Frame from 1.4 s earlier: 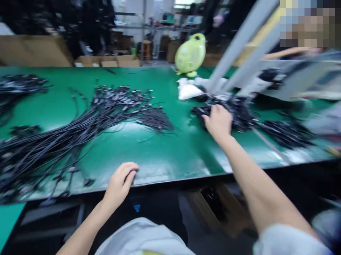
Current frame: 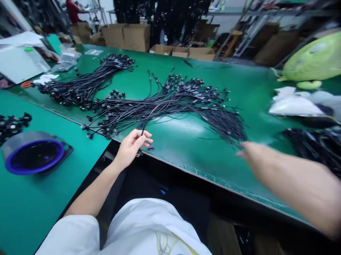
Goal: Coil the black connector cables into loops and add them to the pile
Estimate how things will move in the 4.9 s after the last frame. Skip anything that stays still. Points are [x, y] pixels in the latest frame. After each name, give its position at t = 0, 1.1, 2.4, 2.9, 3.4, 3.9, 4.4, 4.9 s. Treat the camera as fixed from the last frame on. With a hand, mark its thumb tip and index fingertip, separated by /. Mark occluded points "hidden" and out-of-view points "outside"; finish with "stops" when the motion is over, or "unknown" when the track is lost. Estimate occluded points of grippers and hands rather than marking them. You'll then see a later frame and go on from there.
black connector cable: [157, 108] [196, 159] [189, 158] [194, 159] [198, 159] [201, 159] [197, 152] [198, 155]
black twist tie: hidden hidden hidden hidden hidden hidden [254, 115] [262, 119]
left hand: [146, 136]/[148, 138] [195, 165]/[193, 171] [195, 167]/[187, 178] [193, 182]/[185, 189] [210, 179]/[197, 187] [199, 162]/[190, 170] [197, 156]/[191, 164] [198, 160]/[192, 168]
right hand: [242, 158]/[237, 165] [201, 190]/[203, 195] [214, 166]/[201, 156] [191, 183]/[186, 169] [201, 183]/[203, 184] [251, 118]/[246, 120] [257, 117]/[254, 117] [262, 120]/[263, 120]

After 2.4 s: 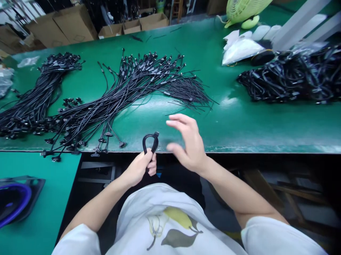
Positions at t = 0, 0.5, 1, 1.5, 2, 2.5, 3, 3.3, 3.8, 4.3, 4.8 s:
black connector cable: [150, 145] [156, 143] [161, 141] [166, 139] [160, 134] [160, 138] [172, 140] [164, 142] [167, 148] [163, 144] [169, 146]
black twist tie: hidden hidden hidden hidden [202, 77] [207, 78] [178, 127] hidden hidden hidden hidden
left hand: [154, 152]/[154, 164] [162, 165]/[158, 173] [171, 157]/[164, 169] [163, 143]/[160, 153] [159, 138]/[160, 147] [158, 143]/[159, 151] [169, 146]/[169, 148] [162, 148]/[158, 135] [164, 155]/[162, 137] [160, 150]/[158, 132] [167, 154]/[167, 138]
right hand: [162, 147]/[155, 140] [162, 166]/[155, 154] [167, 163]/[171, 162] [200, 80]/[199, 84] [204, 78]/[202, 79] [207, 80]/[209, 79] [177, 127]/[173, 124] [161, 140]/[164, 142] [162, 150]/[162, 152] [167, 145]/[170, 142] [166, 145]/[163, 143]

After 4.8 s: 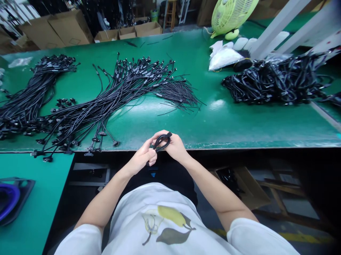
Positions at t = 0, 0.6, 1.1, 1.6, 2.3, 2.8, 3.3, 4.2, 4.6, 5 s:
black connector cable: [160, 143] [158, 141] [155, 134] [157, 134] [154, 151] [151, 134] [155, 132] [171, 129] [311, 61] hidden
left hand: [157, 150]/[158, 136] [156, 148]/[160, 138] [151, 142]/[153, 132] [154, 142]/[158, 140] [156, 159]/[160, 155] unknown
right hand: [157, 141]/[154, 140] [157, 143]/[160, 139] [155, 145]/[153, 145] [153, 146]/[154, 147] [157, 157]/[159, 155] [152, 133]/[155, 141] [156, 134]/[159, 141] [173, 124]/[165, 131] [303, 64]/[295, 67] [267, 76]/[276, 69]

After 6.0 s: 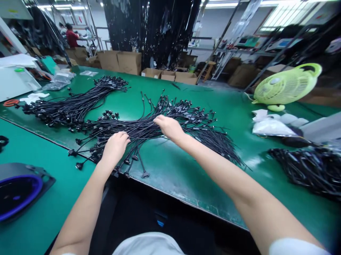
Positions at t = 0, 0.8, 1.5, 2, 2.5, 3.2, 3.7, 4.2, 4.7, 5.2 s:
black connector cable: hidden [166, 117] [186, 173] [169, 166] [196, 200] [189, 200] [196, 214] [203, 228] [207, 213] [207, 186]
left hand: [130, 139]/[130, 138] [141, 151]/[141, 157] [172, 176]/[181, 181] [151, 165]/[161, 159] [197, 209]/[201, 216] [192, 206]/[186, 219] [203, 216]/[190, 223] [208, 231]/[201, 241] [214, 210]/[207, 224] [208, 191]/[199, 199]
right hand: [159, 122]/[155, 123] [247, 130]/[238, 131] [229, 186]/[219, 186] [241, 185]/[230, 181] [211, 212]/[203, 211] [201, 187]/[194, 196] [199, 224]/[193, 202] [206, 236]/[208, 230] [209, 215]/[209, 214] [243, 154]/[241, 154]

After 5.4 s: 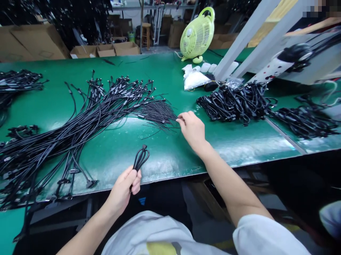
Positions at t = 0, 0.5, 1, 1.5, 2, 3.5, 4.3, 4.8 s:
black connector cable: [140, 160] [139, 164] [118, 209] [108, 175] [116, 192] [161, 146] hidden hidden
black twist tie: [175, 119] [136, 172] hidden hidden hidden hidden hidden hidden
left hand: [139, 167]/[140, 176] [135, 173]/[140, 164] [134, 198]/[127, 200] [103, 182]/[120, 166] [99, 178]/[132, 178] [142, 166]/[141, 151] [134, 170]/[141, 164] [27, 186]/[11, 177]
right hand: [178, 120]/[177, 120] [140, 179]/[139, 180] [133, 208]/[128, 206] [112, 183]/[117, 184] [122, 197]/[128, 197] [167, 150]/[169, 147] [194, 118]/[188, 111] [76, 139]/[76, 138]

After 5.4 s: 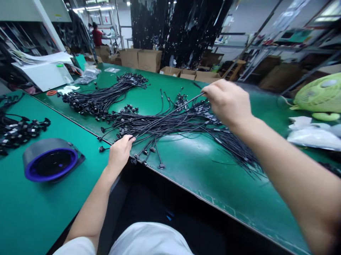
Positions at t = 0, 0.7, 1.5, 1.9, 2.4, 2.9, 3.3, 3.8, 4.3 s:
black connector cable: [168, 115] [131, 131] [154, 147] [154, 144] [164, 145] [201, 181] [206, 184] [213, 191] [207, 189]
left hand: [133, 137]/[134, 138] [30, 182]/[52, 174] [125, 152]/[135, 151] [129, 144]/[139, 142] [150, 157]/[158, 149] [203, 193]/[199, 201] [191, 168]/[198, 186] [194, 177]/[197, 197] [209, 198]/[197, 209]
right hand: [206, 96]/[199, 96] [208, 128]/[197, 134] [196, 151]/[191, 147] [215, 170]/[205, 163] [225, 172]/[215, 164] [213, 204]/[204, 190] [223, 177]/[212, 183] [233, 186]/[221, 186] [226, 189]/[202, 179]

